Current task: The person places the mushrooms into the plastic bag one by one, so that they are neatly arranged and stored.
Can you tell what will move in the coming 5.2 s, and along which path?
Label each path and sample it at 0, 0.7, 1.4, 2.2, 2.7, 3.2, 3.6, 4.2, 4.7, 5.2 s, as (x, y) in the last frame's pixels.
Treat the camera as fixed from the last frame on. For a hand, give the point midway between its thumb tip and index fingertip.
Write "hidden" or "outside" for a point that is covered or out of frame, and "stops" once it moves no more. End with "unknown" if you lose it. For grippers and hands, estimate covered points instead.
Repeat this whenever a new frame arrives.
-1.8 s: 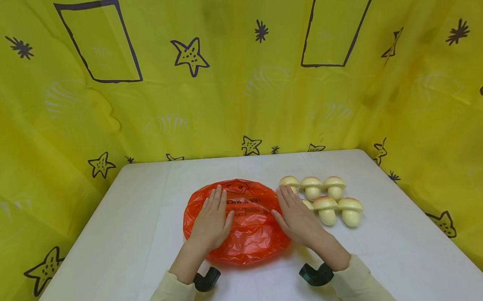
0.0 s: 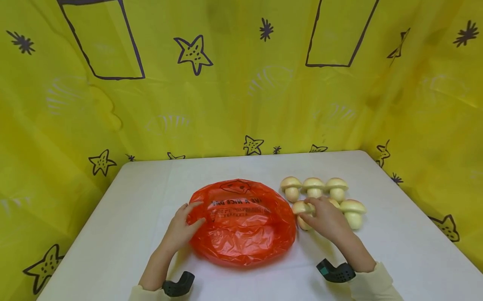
cream toy mushroom: (303, 213) (302, 213) (299, 210) (306, 203) (300, 195) (292, 193) (285, 193) (264, 193) (247, 193) (232, 194)
right hand: (307, 210) (306, 208) (300, 208) (306, 199) (300, 191) (293, 189) (285, 189) (264, 189) (245, 189) (230, 189)

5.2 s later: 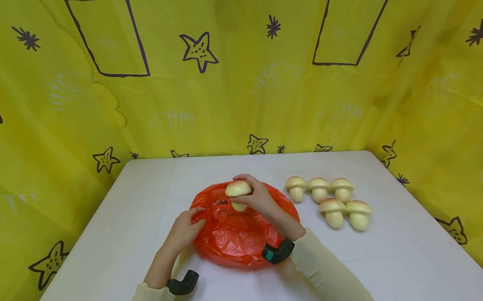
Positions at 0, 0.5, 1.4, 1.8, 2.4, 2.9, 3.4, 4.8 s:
cream toy mushroom: (239, 194) (230, 197) (222, 201) (220, 203) (219, 203) (220, 203) stops
right hand: (236, 189) (227, 191) (220, 198) (219, 199) (218, 199) (221, 197) (228, 194) (275, 182)

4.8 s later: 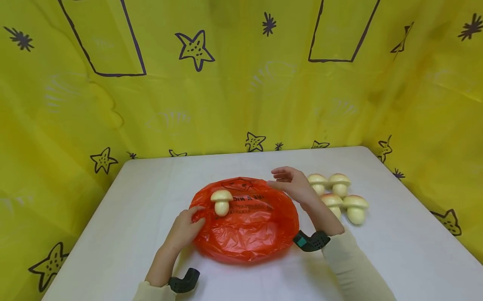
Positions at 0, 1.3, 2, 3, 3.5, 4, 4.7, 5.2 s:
cream toy mushroom: (333, 206) (333, 206) (333, 206) (328, 208) (327, 209) (325, 208) (322, 208) (320, 206)
right hand: (273, 179) (332, 179) (333, 197) (327, 203) (325, 203) (322, 203) (319, 201) (316, 198)

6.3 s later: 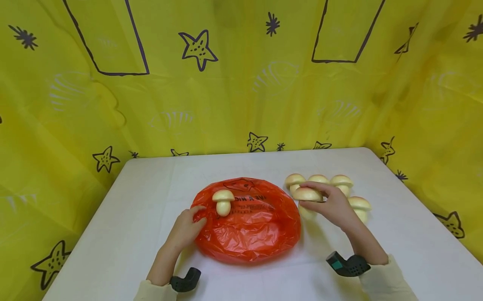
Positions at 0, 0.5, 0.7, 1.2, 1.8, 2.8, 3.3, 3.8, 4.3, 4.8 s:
cream toy mushroom: (308, 201) (291, 201) (280, 201) (262, 199) (253, 198) (246, 200) (244, 202) stops
right hand: (304, 195) (287, 195) (277, 194) (259, 192) (249, 190) (242, 194) (240, 195) (238, 194) (237, 194) (245, 193)

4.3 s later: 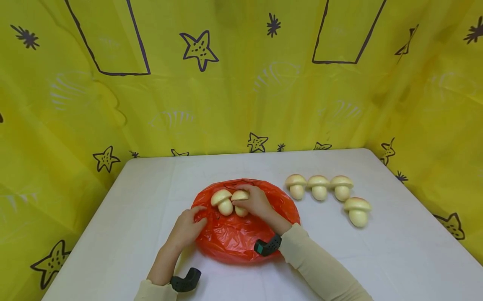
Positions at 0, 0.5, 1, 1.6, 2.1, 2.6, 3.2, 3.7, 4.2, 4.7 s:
right hand: (237, 194) (245, 193) (260, 191) (276, 190) (290, 190) (305, 185) (327, 183) (345, 182) (360, 186) (368, 194)

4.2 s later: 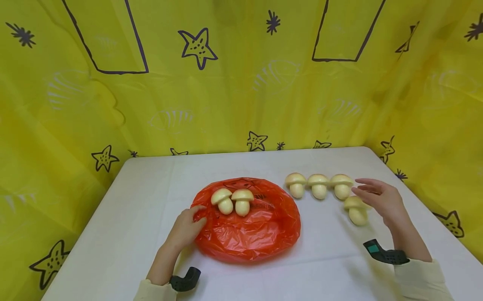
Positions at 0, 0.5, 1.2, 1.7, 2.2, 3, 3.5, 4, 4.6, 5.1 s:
cream toy mushroom: (357, 210) (357, 210) (358, 210) (355, 209) (354, 209) (348, 205) (338, 204) (325, 204) (305, 202) (287, 201)
right hand: (360, 185) (368, 193) (358, 202) (353, 202) (353, 200) (347, 196) (335, 195) (323, 196) (303, 194) (285, 194)

